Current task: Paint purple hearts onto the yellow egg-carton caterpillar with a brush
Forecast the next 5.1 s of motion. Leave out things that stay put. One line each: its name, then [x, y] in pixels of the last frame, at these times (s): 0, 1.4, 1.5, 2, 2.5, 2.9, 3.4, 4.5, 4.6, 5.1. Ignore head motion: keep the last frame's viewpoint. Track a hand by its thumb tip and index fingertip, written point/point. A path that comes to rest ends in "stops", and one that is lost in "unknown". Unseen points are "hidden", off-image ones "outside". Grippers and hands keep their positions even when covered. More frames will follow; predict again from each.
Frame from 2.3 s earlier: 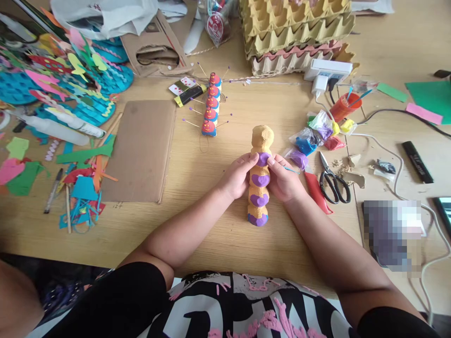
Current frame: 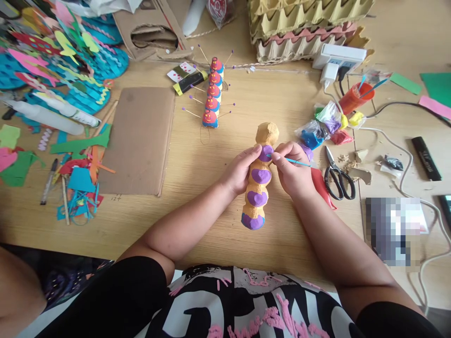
right hand: [271, 154]/[279, 160] [269, 150]/[281, 161] [269, 151]/[281, 162] [271, 152]/[282, 161] [276, 151]/[283, 161] [273, 155]/[280, 162] [272, 155]/[282, 160] [272, 152]/[284, 161] [274, 152]/[285, 160] [263, 158]/[278, 164]

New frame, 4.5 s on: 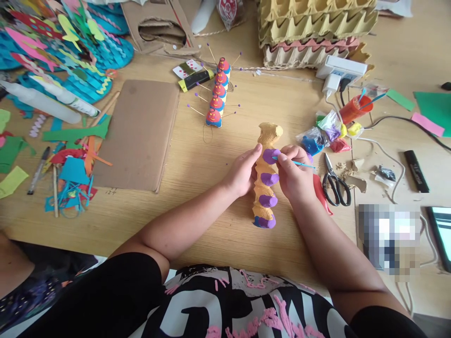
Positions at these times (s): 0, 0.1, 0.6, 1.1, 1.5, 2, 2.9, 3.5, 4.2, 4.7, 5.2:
left hand: [265, 136]/[268, 154] [264, 134]/[268, 154] [266, 141]/[268, 152] [269, 143]/[263, 161] [269, 145]/[267, 159] [268, 145]/[266, 159] [268, 143]/[264, 161] [267, 140]/[266, 158] [259, 134]/[269, 153] [261, 137]/[267, 155] [263, 140]/[268, 154]
right hand: [277, 155]/[286, 165] [278, 155]/[287, 164] [266, 161]/[280, 167] [263, 163]/[278, 168] [266, 162]/[278, 169] [265, 161]/[278, 170] [268, 161]/[280, 168] [283, 153]/[291, 162] [268, 159]/[278, 165] [265, 163]/[277, 169] [269, 161]/[279, 169]

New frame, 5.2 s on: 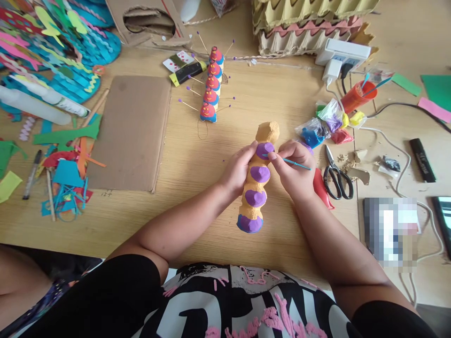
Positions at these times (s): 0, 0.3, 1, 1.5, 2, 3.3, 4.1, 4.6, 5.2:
yellow egg-carton caterpillar with purple patches: [259, 177] [259, 176] [260, 170] [271, 172] [272, 172] [264, 171] stops
thin blue brush: [292, 162] [292, 162] [297, 147] [299, 148] [296, 148] [292, 153] stops
left hand: [259, 133]/[266, 148] [260, 133]/[265, 149] [256, 132]/[267, 151] [265, 135]/[271, 148] [276, 148]/[270, 152] [277, 147]/[267, 154] [276, 146]/[266, 153] [277, 151]/[267, 152] [279, 149]/[265, 152]
right hand: [266, 155]/[278, 163] [268, 153]/[278, 162] [284, 138]/[277, 155] [283, 144]/[274, 152] [279, 140]/[273, 151] [276, 147]/[272, 157] stops

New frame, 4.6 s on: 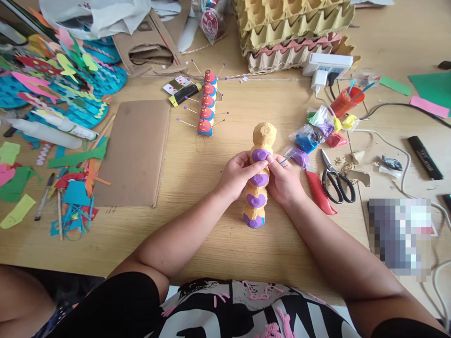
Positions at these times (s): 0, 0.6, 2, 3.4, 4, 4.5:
left hand: [270, 159]/[262, 161] [270, 158]/[260, 161] [259, 149]/[261, 159] [263, 149]/[259, 163] [265, 152]/[259, 164] [262, 148]/[262, 162]

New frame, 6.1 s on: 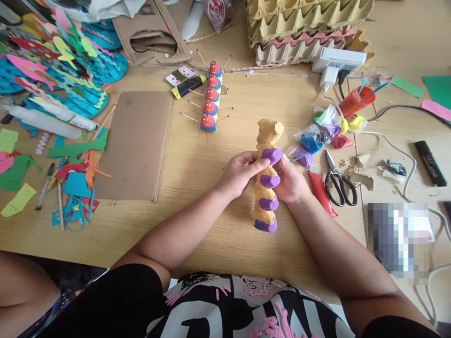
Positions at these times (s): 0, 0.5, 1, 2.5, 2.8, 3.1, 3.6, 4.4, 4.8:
left hand: [273, 156]/[266, 160] [271, 158]/[264, 166] [264, 151]/[265, 162] [264, 147]/[265, 159] [266, 152]/[263, 161] [262, 150]/[263, 159] [262, 148]/[264, 159] [258, 145]/[266, 153] [261, 144]/[266, 154]
right hand: [279, 153]/[270, 159] [280, 157]/[272, 160] [276, 160]/[269, 166] [274, 156]/[268, 164] [272, 158]/[268, 167] stops

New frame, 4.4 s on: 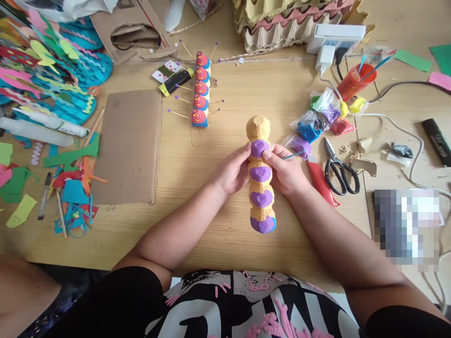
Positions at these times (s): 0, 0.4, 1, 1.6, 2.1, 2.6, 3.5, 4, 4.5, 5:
yellow egg-carton caterpillar with purple patches: [261, 174] [262, 174] [259, 176] [261, 176] [261, 177] [257, 175] [254, 175] [249, 176] [246, 175] [244, 175]
thin blue brush: [292, 156] [291, 157] [288, 157] [289, 155] [290, 155] [291, 154] [293, 163] [288, 163] stops
right hand: [263, 149]/[264, 154] [263, 147]/[264, 154] [258, 153]/[264, 157] [261, 150]/[264, 157] [266, 146]/[267, 158] [266, 147]/[262, 156] [253, 164]/[266, 144] [257, 158]/[265, 147] [248, 163]/[261, 147] [252, 161]/[260, 145]

